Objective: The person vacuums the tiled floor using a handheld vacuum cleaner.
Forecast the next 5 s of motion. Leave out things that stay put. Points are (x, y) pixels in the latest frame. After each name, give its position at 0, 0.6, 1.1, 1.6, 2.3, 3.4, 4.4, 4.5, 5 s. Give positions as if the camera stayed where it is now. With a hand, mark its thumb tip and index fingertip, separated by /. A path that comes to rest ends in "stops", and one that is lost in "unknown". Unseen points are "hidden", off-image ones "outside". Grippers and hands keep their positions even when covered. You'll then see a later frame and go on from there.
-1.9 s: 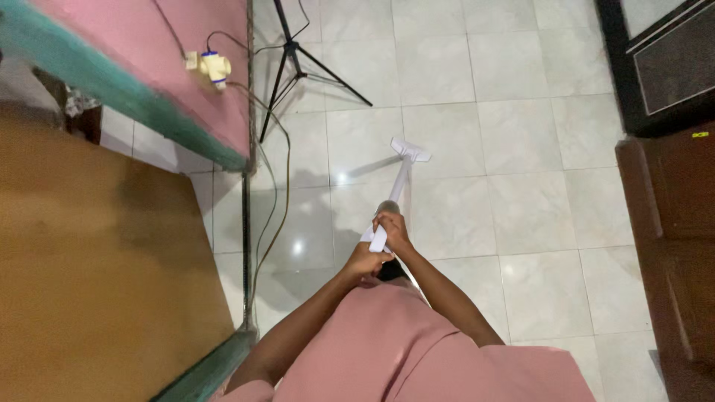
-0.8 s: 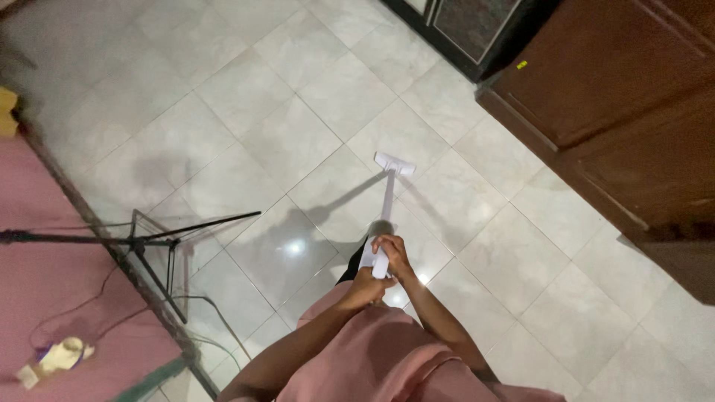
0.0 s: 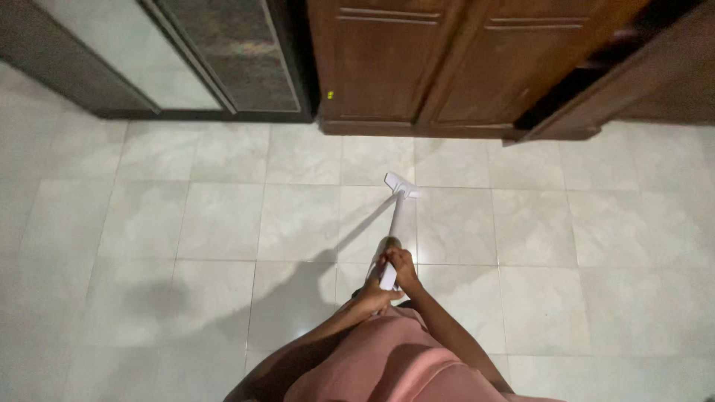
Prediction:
white stick vacuum cleaner: (392, 240) (481, 218) (562, 203) (616, 193) (702, 171) outside outside outside outside
left hand: (400, 293)/(382, 259) (469, 261)/(462, 260) (555, 245)/(543, 245) (599, 227)/(587, 225) (697, 191)/(686, 188) outside outside outside outside
right hand: (389, 251)/(382, 261) (473, 221)/(462, 228) (555, 205)/(542, 215) (605, 195)/(592, 201) (695, 168)/(680, 171) outside outside outside outside

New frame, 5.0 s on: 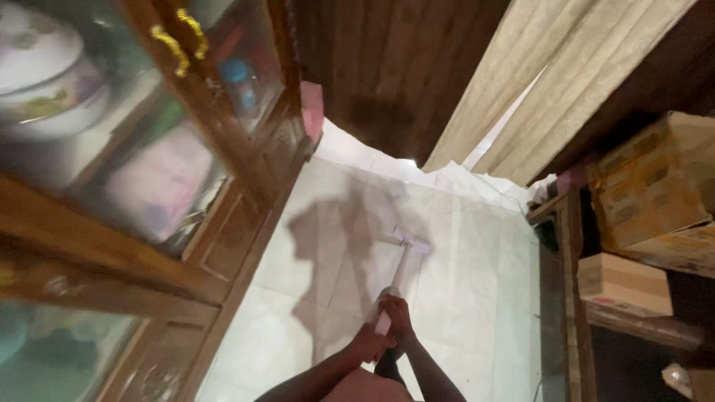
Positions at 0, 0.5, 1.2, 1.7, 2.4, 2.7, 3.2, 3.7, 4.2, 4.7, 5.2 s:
white stick vacuum cleaner: (392, 290) (474, 273) (519, 289) (511, 309) outside outside outside outside outside outside outside
left hand: (397, 344)/(391, 342) (467, 314)/(460, 283) (488, 300)/(484, 295) (465, 308)/(454, 296) outside/(490, 396) outside outside outside outside outside outside
right hand: (385, 298)/(379, 306) (464, 269)/(459, 274) (499, 283)/(491, 284) (502, 308)/(486, 299) outside/(500, 395) outside outside outside outside outside outside

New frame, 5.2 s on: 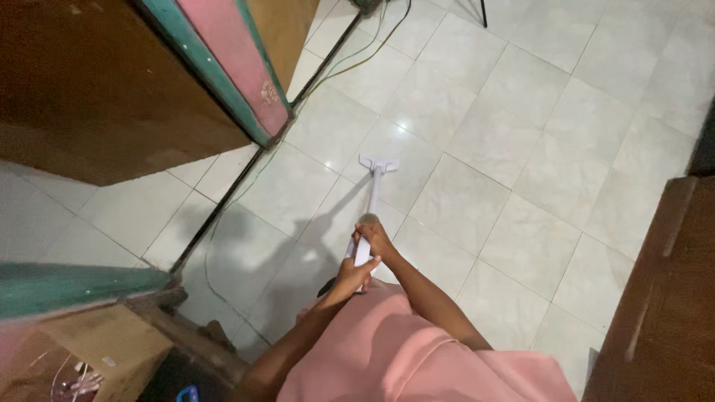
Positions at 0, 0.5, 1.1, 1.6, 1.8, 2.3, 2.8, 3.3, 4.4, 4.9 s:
white stick vacuum cleaner: (370, 219) (405, 177) (435, 110) (472, 68) (496, 49) (547, 32) (602, 11) outside (692, 102) outside
left hand: (378, 257)/(371, 270) (408, 216)/(401, 219) (433, 144)/(423, 150) (465, 99)/(457, 104) (489, 78)/(483, 79) (537, 58)/(530, 59) (585, 34)/(574, 32) (641, 4)/(631, 4) (658, 80)/(668, 96) (687, 132)/(682, 125)
right hand: (359, 224)/(357, 239) (398, 182)/(391, 199) (431, 107)/(418, 124) (458, 75)/(450, 86) (486, 48)/(476, 62) (538, 32)/(526, 44) (598, 4)/(582, 17) (648, 0)/(635, 4) (692, 93)/(678, 90) outside/(703, 150)

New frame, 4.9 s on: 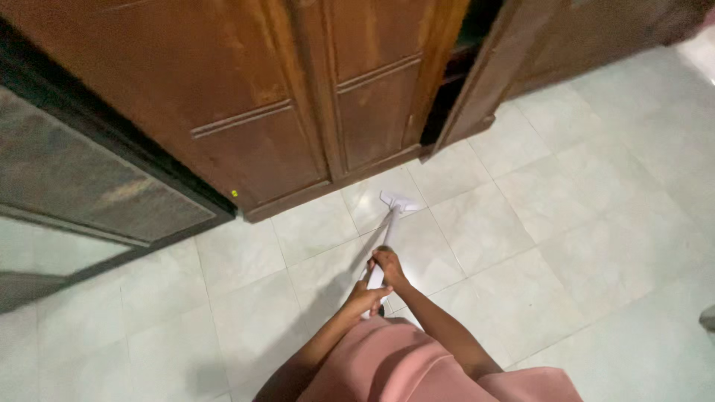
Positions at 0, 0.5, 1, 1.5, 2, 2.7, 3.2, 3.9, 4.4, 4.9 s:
white stick vacuum cleaner: (383, 250) (447, 229) (480, 179) (519, 147) (575, 126) (676, 120) outside outside outside outside
left hand: (389, 291)/(379, 298) (441, 268)/(430, 272) (473, 202)/(463, 205) (513, 162)/(504, 166) (565, 126)/(565, 128) (651, 113)/(639, 120) outside/(701, 108) outside outside outside
right hand: (373, 251)/(371, 262) (444, 227)/(431, 243) (475, 177)/(461, 188) (521, 150)/(504, 159) (567, 132)/(549, 138) (655, 114)/(644, 115) outside/(709, 105) outside outside outside

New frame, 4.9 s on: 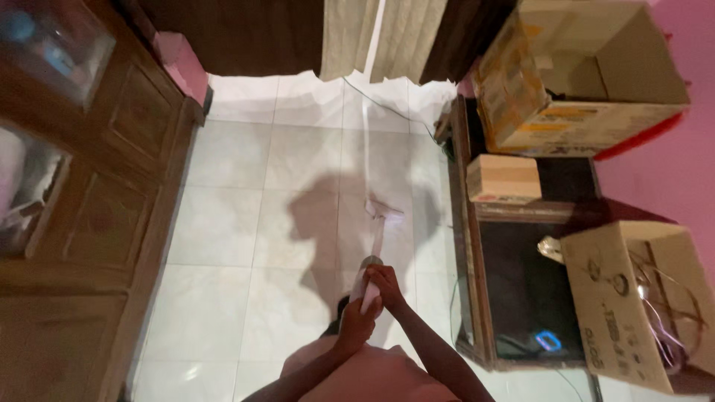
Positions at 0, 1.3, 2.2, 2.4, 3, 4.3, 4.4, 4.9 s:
white stick vacuum cleaner: (372, 261) (333, 135) (256, 83) (230, 89) (214, 79) (193, 150) (186, 155) (178, 198)
left hand: (376, 297)/(376, 310) (343, 156)/(345, 166) (268, 96)/(265, 102) (253, 89)/(261, 104) (242, 86)/(254, 95) (207, 126)/(219, 122) (197, 124)/(207, 121) (188, 162)/(201, 157)
right hand: (371, 272)/(368, 284) (333, 144)/(335, 155) (253, 86)/(256, 98) (237, 85)/(241, 100) (208, 78)/(223, 86) (205, 146)/(213, 151) (193, 156)/(207, 155) (189, 197)/(202, 194)

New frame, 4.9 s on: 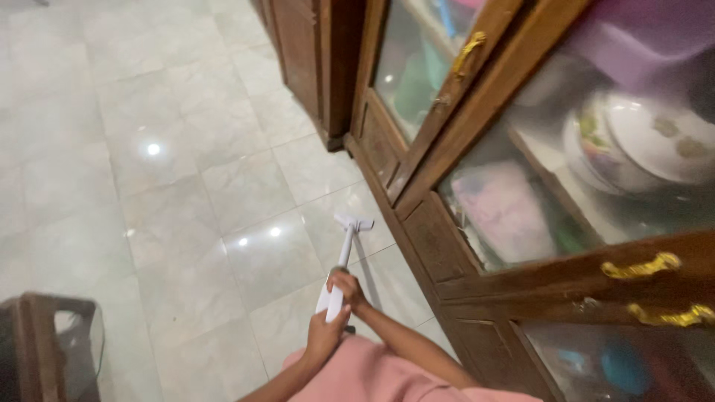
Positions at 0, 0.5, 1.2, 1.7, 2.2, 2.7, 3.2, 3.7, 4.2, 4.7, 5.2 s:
white stick vacuum cleaner: (340, 271) (316, 227) (284, 185) (215, 156) (166, 162) (141, 141) (133, 142) (133, 153) (133, 159) (131, 158) (134, 163)
left hand: (347, 307)/(345, 322) (336, 256)/(337, 271) (320, 203)/(324, 207) (246, 161)/(254, 173) (203, 159)/(215, 166) (175, 131)/(190, 139) (168, 134)/(182, 139) (165, 137)/(161, 156) (168, 145)/(168, 159) (162, 140)/(149, 167) (167, 150)/(176, 162)
right hand: (336, 279)/(333, 290) (313, 237)/(316, 248) (285, 196)/(291, 200) (209, 162)/(221, 173) (164, 168)/(183, 175) (137, 144)/(159, 151) (129, 148)/(147, 151) (128, 157)/(150, 159) (130, 164)/(151, 165) stops

